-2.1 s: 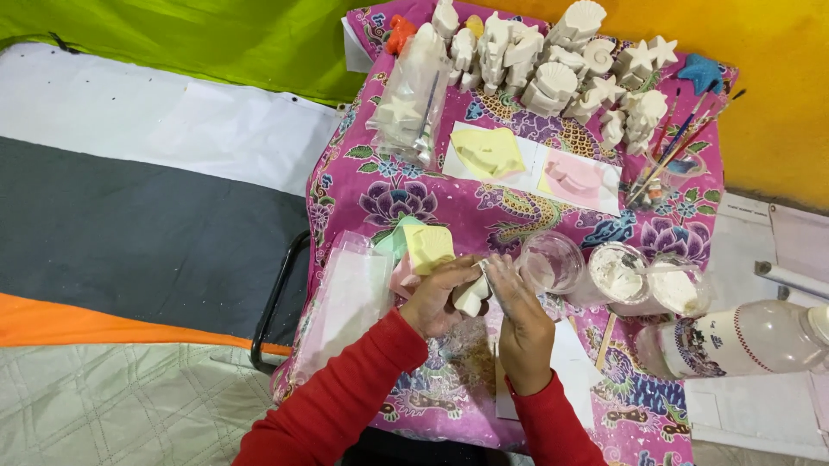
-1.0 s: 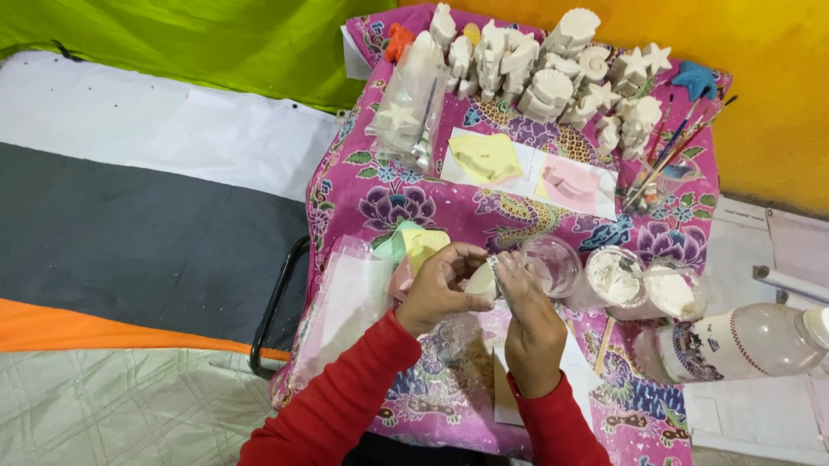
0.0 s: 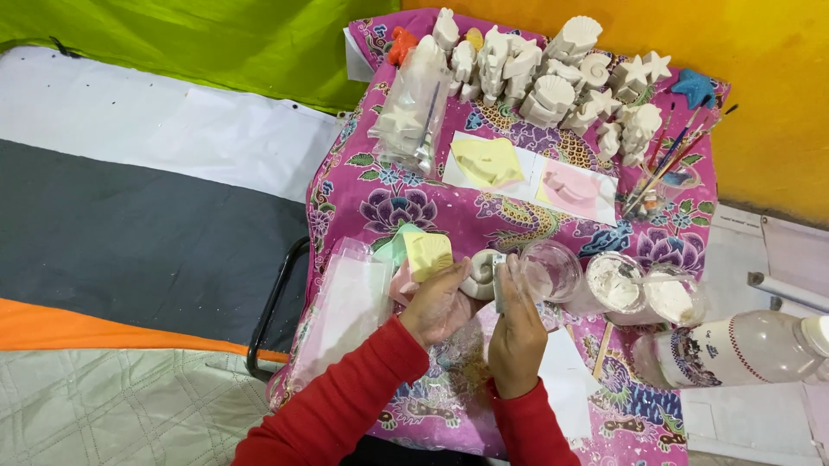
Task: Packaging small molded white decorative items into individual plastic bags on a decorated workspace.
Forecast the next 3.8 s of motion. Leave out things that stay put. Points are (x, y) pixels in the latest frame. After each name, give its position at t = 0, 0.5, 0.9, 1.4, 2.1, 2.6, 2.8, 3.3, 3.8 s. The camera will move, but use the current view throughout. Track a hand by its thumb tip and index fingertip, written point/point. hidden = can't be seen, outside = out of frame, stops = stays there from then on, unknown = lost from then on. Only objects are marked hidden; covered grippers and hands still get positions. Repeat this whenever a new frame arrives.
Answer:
white plaster spiral shell: (482, 274) (479, 273) (457, 255) (465, 246) (483, 270) (482, 270) (488, 268) (492, 272) (486, 268)
small folded piece of sandpaper: (500, 281) (497, 273) (470, 284) (508, 275) (504, 271) (491, 276) (486, 291) (485, 295) (492, 296)
left hand: (471, 259)/(496, 257) (473, 261)/(502, 276) (437, 249)/(471, 248) (448, 245)/(475, 234) (473, 265)/(480, 256) (477, 263)/(503, 261) (468, 263)/(488, 268) (473, 272)/(487, 271) (466, 265)/(486, 258)
right hand: (517, 302)/(503, 267) (515, 295)/(498, 259) (481, 303)/(473, 275) (527, 301)/(515, 264) (510, 297)/(496, 273) (501, 301)/(485, 278) (505, 319)/(486, 298) (505, 326)/(483, 306) (497, 325)/(489, 303)

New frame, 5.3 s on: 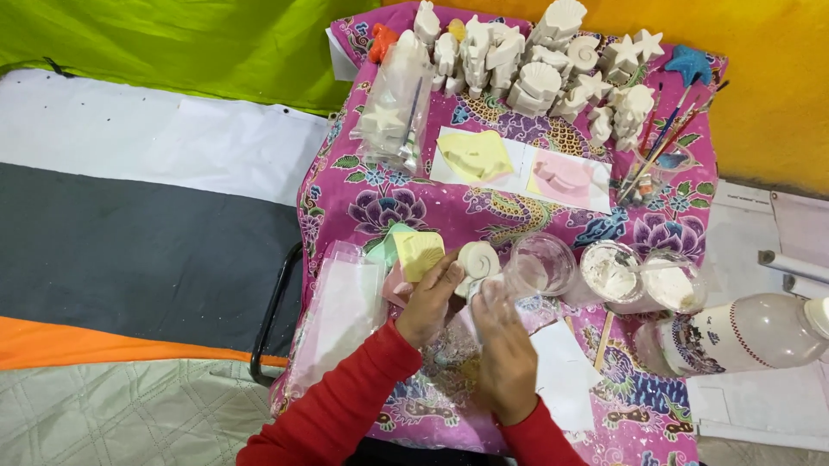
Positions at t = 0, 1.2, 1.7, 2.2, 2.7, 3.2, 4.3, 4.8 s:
white plaster spiral shell: (477, 265) (483, 275) (459, 262) (460, 264) (452, 263) (459, 270) (451, 285) (469, 272)
small folded piece of sandpaper: (482, 304) (513, 280) (494, 269) (445, 285) (442, 289) (449, 288) (458, 261) (449, 290)
left hand: (459, 266)/(467, 247) (475, 278)/(474, 263) (474, 282)/(464, 255) (435, 248)/(467, 266) (435, 247)/(461, 248) (447, 252)/(464, 248) (453, 257)/(469, 262) (456, 260)/(466, 268)
right hand: (491, 326)/(478, 303) (519, 298)/(519, 270) (507, 304)/(494, 275) (464, 315)/(442, 292) (466, 320)/(442, 297) (463, 315)/(451, 296) (470, 285)/(449, 262) (471, 314)/(447, 290)

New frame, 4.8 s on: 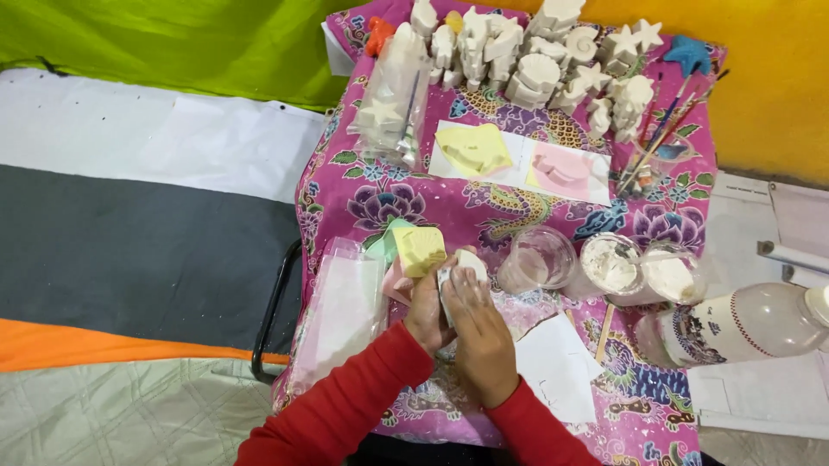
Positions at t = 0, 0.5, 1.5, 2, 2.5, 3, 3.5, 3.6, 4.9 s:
white plaster spiral shell: (468, 268) (463, 276) (452, 287) (450, 276) (443, 274) (458, 280) (458, 293) (457, 288) (464, 272)
small folded piece of sandpaper: (448, 286) (442, 306) (461, 265) (440, 322) (460, 317) (449, 305) (477, 293) (474, 299) (464, 297)
left hand: (455, 257)/(465, 265) (451, 260)/(472, 261) (453, 260)/(472, 260) (439, 255)/(454, 249) (431, 252)/(453, 247) (448, 262)/(459, 264) (467, 274)/(473, 264) (462, 272)/(465, 263) (453, 262)/(460, 261)
right hand: (471, 310)/(446, 287) (462, 333)/(441, 309) (479, 293)/(457, 267) (460, 344)/(440, 320) (489, 336)/(466, 318) (462, 330)/(447, 310) (489, 323)/(481, 294) (485, 334)/(477, 305) (473, 331)/(459, 309)

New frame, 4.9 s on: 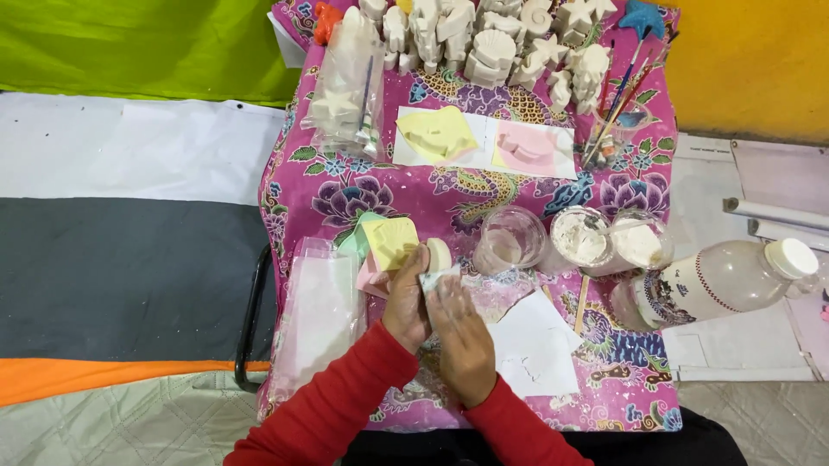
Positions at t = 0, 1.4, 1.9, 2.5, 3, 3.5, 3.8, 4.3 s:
white plaster spiral shell: (437, 258) (475, 277) (482, 288) (484, 321) (468, 331) (478, 316) (506, 292) (493, 292)
small folded piece of sandpaper: (438, 283) (575, 329) stops
clear plastic bag: (323, 311) (323, 311) (323, 311) (318, 327) (321, 330) (367, 325) (391, 339) (396, 344)
left hand: (425, 249)/(433, 247) (469, 273)/(475, 247) (397, 252)/(381, 214) (309, 276)/(292, 276) (310, 265)/(309, 270) (369, 291)/(346, 267) (391, 303)/(417, 282) (410, 313)/(423, 298)
right hand: (449, 316)/(432, 297) (484, 300)/(493, 265) (489, 301)/(480, 283) (494, 342)/(492, 306) (492, 324)/(481, 316) (484, 328)/(490, 260) (506, 308)/(514, 258) (492, 306)/(496, 256)

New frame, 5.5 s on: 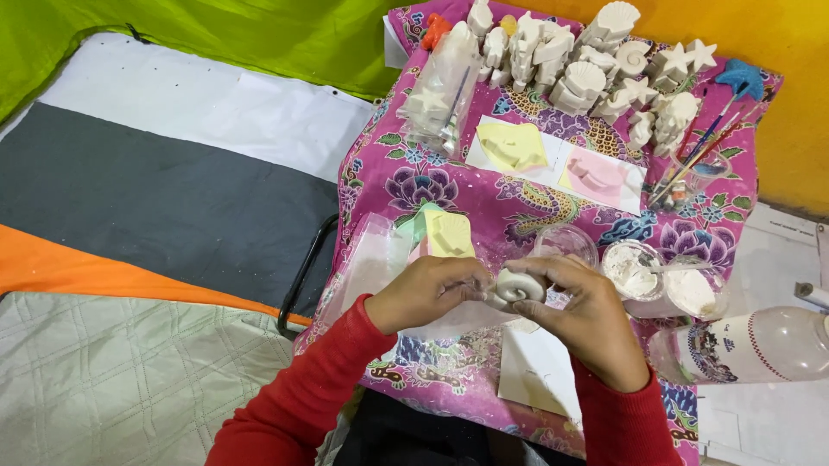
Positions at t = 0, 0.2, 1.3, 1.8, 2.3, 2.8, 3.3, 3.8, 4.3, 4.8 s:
white plaster spiral shell: (517, 287) (517, 282) (495, 284) (489, 303) (482, 293) (483, 315) (493, 296) (489, 319) (502, 316) (503, 323)
clear plastic bag: (453, 317) (457, 318) (468, 324) (463, 330) (463, 321) (457, 356) (461, 333) (454, 338) (467, 332) (466, 338)
left hand: (474, 292)/(486, 286) (488, 284)/(489, 249) (480, 267)/(491, 263) (484, 276)/(492, 277) (471, 265)/(479, 268) (477, 288)/(489, 293) (472, 275)/(478, 256) (497, 272)/(500, 273) (492, 314)/(494, 298) (500, 331)/(504, 317)
right hand: (509, 305)/(507, 266) (502, 301)/(511, 251) (509, 272)/(512, 266) (511, 305)/(513, 302) (501, 327)/(514, 301) (518, 313)/(519, 310) (500, 301)/(505, 280) (498, 322)/(502, 310) (523, 296)/(518, 291) (515, 323)/(509, 296)

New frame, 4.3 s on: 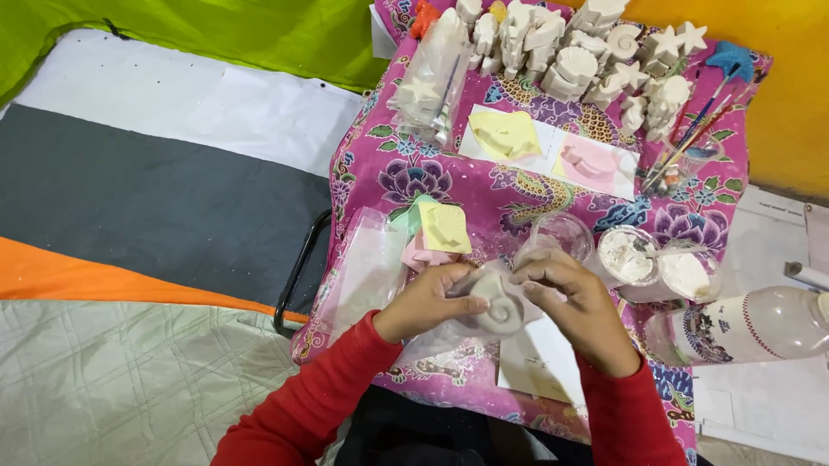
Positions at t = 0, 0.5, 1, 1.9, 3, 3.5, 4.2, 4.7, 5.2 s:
white plaster spiral shell: (499, 306) (499, 313) (497, 293) (493, 291) (503, 303) (520, 283) (544, 265) (532, 260) (523, 258)
clear plastic bag: (464, 324) (463, 329) (468, 320) (475, 316) (512, 271) (543, 239) (576, 237) (562, 234) (557, 219)
left hand: (489, 304)/(490, 289) (497, 321)/(501, 307) (497, 311)/(502, 283) (494, 295)/(499, 270) (502, 338)/(503, 288) (518, 315)/(517, 258) (516, 268)/(503, 262) (515, 279)/(514, 235) (514, 274)/(510, 231)
right hand: (519, 285)/(513, 280) (511, 312)/(505, 286) (508, 289)/(506, 274) (509, 293)/(527, 294) (529, 250)/(538, 249) (532, 290)/(546, 260) (553, 269)/(558, 254) (561, 268)/(554, 256) (560, 256)/(569, 253)

